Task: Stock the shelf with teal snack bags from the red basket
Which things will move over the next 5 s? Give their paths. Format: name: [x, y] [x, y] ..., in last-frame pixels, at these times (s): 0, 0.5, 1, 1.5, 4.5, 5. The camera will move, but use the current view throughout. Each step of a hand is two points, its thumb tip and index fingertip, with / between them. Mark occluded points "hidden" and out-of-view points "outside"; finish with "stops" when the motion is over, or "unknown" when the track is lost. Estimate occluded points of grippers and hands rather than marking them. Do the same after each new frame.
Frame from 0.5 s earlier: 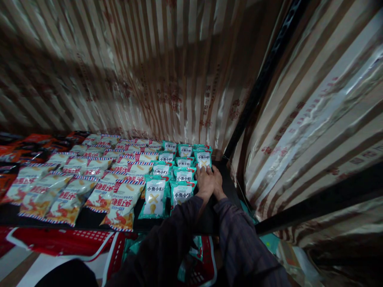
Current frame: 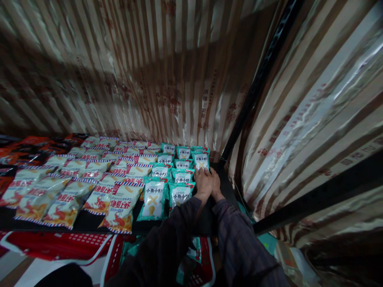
teal snack bag: [202, 162] [201, 165] [202, 170] stops
teal snack bag: hidden hidden hidden [173, 252] [172, 260] [171, 263]
left hand: [208, 169]/[206, 164] [212, 179]/[212, 171] [209, 250]/[211, 233] [166, 260]/[166, 247] unknown

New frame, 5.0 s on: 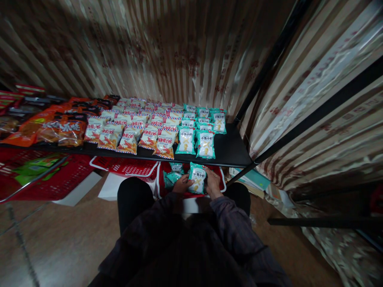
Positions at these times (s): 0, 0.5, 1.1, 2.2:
right hand: [205, 168]/[204, 170] [200, 175]/[198, 173] [197, 184]/[197, 184] [197, 186]/[197, 184]

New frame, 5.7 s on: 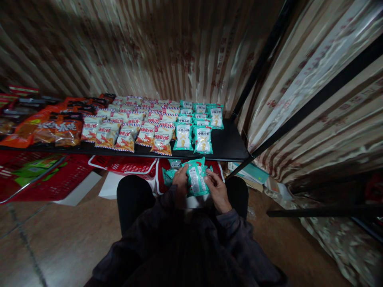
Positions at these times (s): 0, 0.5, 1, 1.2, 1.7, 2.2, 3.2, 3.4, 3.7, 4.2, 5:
teal snack bag: [196, 177] [196, 177] [198, 174] [198, 174] [203, 175] [210, 171] [229, 152] [230, 144] [229, 130] [219, 123] [216, 123]
right hand: [205, 178]/[205, 172] [208, 181]/[201, 179] [201, 183]/[201, 174] [200, 185]/[202, 173] [205, 184]/[207, 173] [217, 177]/[213, 170] [236, 160]/[232, 156] [237, 150]/[233, 148] [233, 136]/[230, 136] [225, 128]/[221, 129] [220, 129]/[221, 125]

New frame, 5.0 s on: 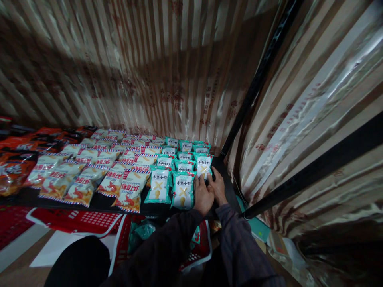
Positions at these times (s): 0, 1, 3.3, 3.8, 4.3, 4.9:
teal snack bag: hidden hidden [183, 230] [178, 245] [171, 255] [160, 244]
left hand: [208, 188]/[203, 175] [214, 195]/[209, 184] unknown
right hand: [209, 174]/[210, 167] [214, 178]/[214, 173] [190, 218]/[189, 218] [185, 227]/[187, 229] [181, 233]/[182, 233] [180, 249]/[182, 243]

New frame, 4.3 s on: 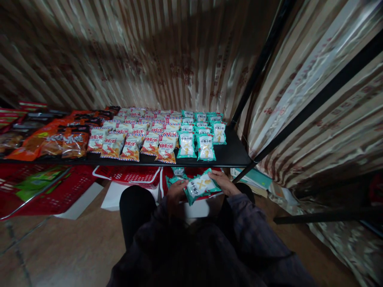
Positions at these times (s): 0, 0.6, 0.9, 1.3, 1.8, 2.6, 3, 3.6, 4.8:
teal snack bag: [201, 186] [195, 176] [194, 178] [199, 180] [203, 187] [206, 179] [203, 176] [196, 169] [199, 169]
left hand: [188, 179]/[188, 181] [179, 168]/[182, 167] [181, 166]/[182, 168] [190, 170]/[189, 170] [197, 171]/[197, 174] [203, 181]/[204, 180] [199, 179]/[200, 178] [195, 173]/[194, 172] [196, 173]/[193, 171]
right hand: [206, 174]/[206, 175] [209, 178]/[208, 177] [208, 185]/[207, 182] [213, 169]/[208, 168] [209, 166]/[208, 167] [215, 160]/[214, 161] [216, 159]/[212, 158] [205, 177]/[202, 172] [208, 176]/[206, 171]

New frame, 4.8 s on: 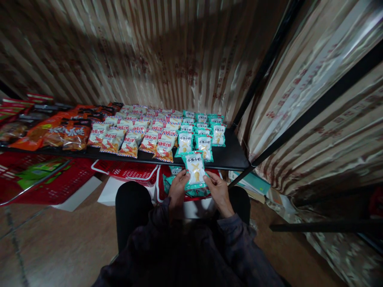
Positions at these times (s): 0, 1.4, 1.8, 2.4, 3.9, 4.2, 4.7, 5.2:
teal snack bag: [195, 169] [195, 173] [191, 177] [200, 186] [196, 178] [203, 173] stops
right hand: [204, 176]/[203, 172] [192, 192]/[191, 177] [199, 186]/[196, 179] [207, 167]/[207, 170] [204, 181]/[205, 174] [211, 175]/[210, 171] [211, 175]/[211, 171] [213, 178]/[208, 173]

